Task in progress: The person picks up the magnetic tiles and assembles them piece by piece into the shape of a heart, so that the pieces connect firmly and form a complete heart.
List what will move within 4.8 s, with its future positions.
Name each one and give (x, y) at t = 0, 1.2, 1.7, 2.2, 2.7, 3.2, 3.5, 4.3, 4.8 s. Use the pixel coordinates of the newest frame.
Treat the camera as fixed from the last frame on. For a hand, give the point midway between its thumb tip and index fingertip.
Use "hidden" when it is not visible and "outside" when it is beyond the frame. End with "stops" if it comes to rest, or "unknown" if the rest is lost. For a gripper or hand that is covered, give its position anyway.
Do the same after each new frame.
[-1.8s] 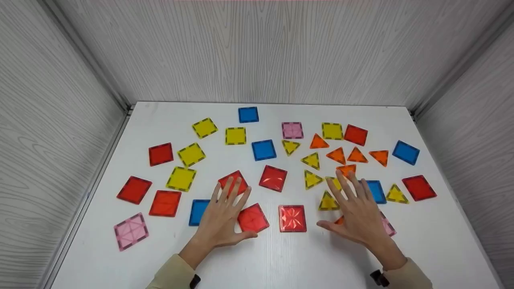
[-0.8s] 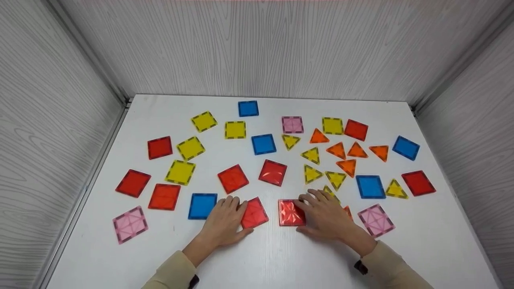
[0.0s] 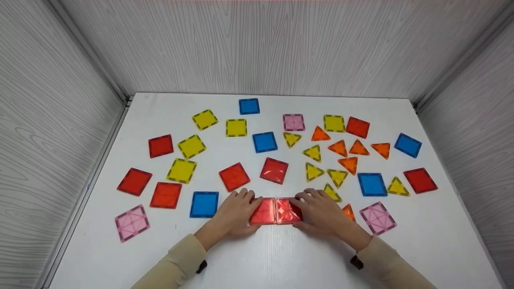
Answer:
red square tile: (274, 170) (276, 171) (286, 179) stops
red square tile: (234, 177) (234, 177) (234, 177) (234, 177) (234, 177) (236, 176) (245, 177) (258, 182) (258, 182)
left hand: (258, 208) (254, 208) (254, 206) (254, 204) (250, 197) (232, 174) (241, 174) (255, 179) (253, 188)
right hand: (287, 208) (274, 172) (284, 178) (284, 183) (284, 187) (287, 193) (287, 193) (284, 192) (274, 156)

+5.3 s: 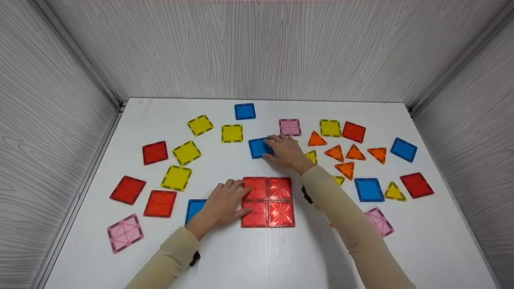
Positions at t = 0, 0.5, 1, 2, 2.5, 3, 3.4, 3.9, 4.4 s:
blue square tile: (261, 148) (260, 150) (267, 156) (279, 171) stops
blue square tile: (197, 211) (197, 211) (197, 211) (197, 211) (204, 213) (201, 213) (211, 201) (236, 185) (250, 181)
left hand: (249, 195) (249, 194) (249, 194) (248, 195) (219, 203) (209, 209) (218, 197) (243, 182) (255, 179)
right hand: (260, 144) (258, 147) (266, 150) (277, 165) stops

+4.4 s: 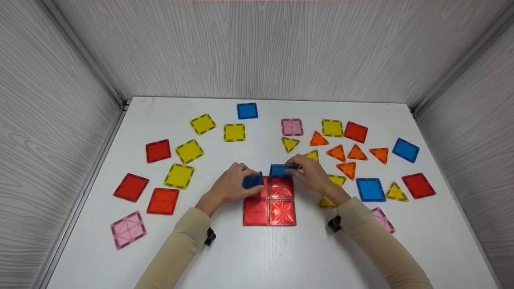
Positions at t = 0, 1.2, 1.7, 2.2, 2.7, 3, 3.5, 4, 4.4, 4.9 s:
blue square tile: (252, 180) (257, 171) stops
yellow square tile: (179, 176) (179, 176) (179, 176) (179, 176) (182, 173) (182, 175) (182, 175) (203, 174) (228, 176) (241, 174)
left hand: (257, 177) (263, 167) (264, 163) (245, 161) (186, 164) (182, 171) (180, 172) (203, 171) (227, 174) (237, 173)

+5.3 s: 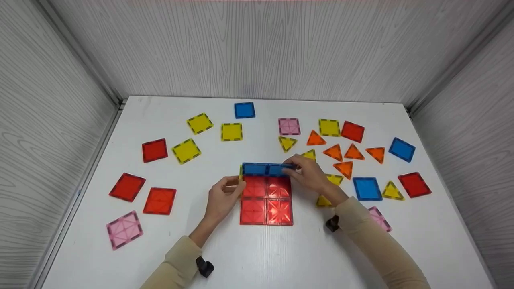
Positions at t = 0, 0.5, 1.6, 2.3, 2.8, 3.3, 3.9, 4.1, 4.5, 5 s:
red square tile: (253, 211) (239, 204) (234, 197) (234, 197) (234, 197) (234, 197) (234, 197) (234, 197) (234, 197) (233, 193)
red square tile with star pattern: (279, 211) (263, 214) (254, 214) (254, 214) (254, 214) (254, 214) (254, 214) (254, 214) (254, 214) (250, 212)
red square tile: (279, 187) (272, 191) (269, 193) stops
yellow square tile: (241, 178) (239, 169) (239, 166) (239, 166) (239, 166) (239, 166) (239, 166) (239, 166) (239, 166) (244, 162)
orange-red square tile: (160, 201) (160, 201) (160, 201) (166, 200) (177, 193) (207, 180) (224, 186) (224, 186) (225, 185) (227, 177)
left hand: (240, 176) (236, 167) (180, 186) (165, 195) (180, 186) (205, 174) (221, 176) (223, 175) (219, 178) (216, 174)
right hand: (279, 165) (278, 170) (277, 175) (277, 174) (277, 174) (277, 174) (277, 174) (277, 174) (278, 174) (280, 177)

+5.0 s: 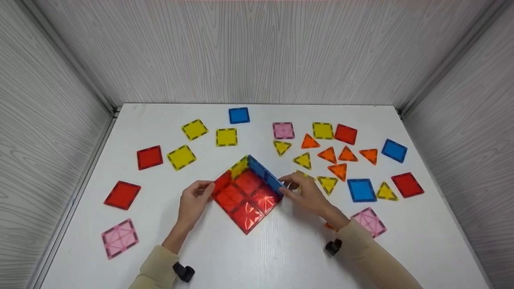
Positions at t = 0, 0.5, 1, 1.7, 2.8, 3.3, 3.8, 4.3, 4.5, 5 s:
red square tile: (229, 197) (231, 186) stops
red square tile with star pattern: (247, 216) (239, 210) stops
blue square tile: (257, 167) (266, 167) stops
yellow square tile: (239, 167) (250, 163) stops
orange-red square tile: (222, 182) (229, 169) stops
pink square tile: (120, 238) (120, 238) (120, 238) (120, 238) (130, 231) (167, 206) (198, 186) (208, 182) (211, 181) (217, 178)
left hand: (212, 179) (216, 163) (217, 158) (166, 197) (139, 223) (173, 198) (199, 176) (205, 166) (207, 164) (213, 164)
right hand: (275, 181) (275, 192) (271, 190) stops

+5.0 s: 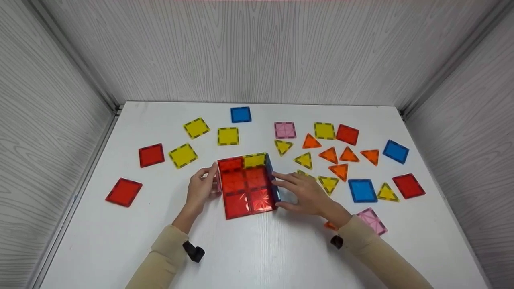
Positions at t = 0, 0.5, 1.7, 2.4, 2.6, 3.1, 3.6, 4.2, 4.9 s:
dark red square tile: (124, 193) (124, 193) (124, 193) (124, 193) (124, 193) (125, 192) (127, 191) (133, 191) (162, 185)
left hand: (214, 162) (217, 167) (221, 165) (175, 176) (152, 179) (128, 185) (129, 187) (134, 186) (163, 181)

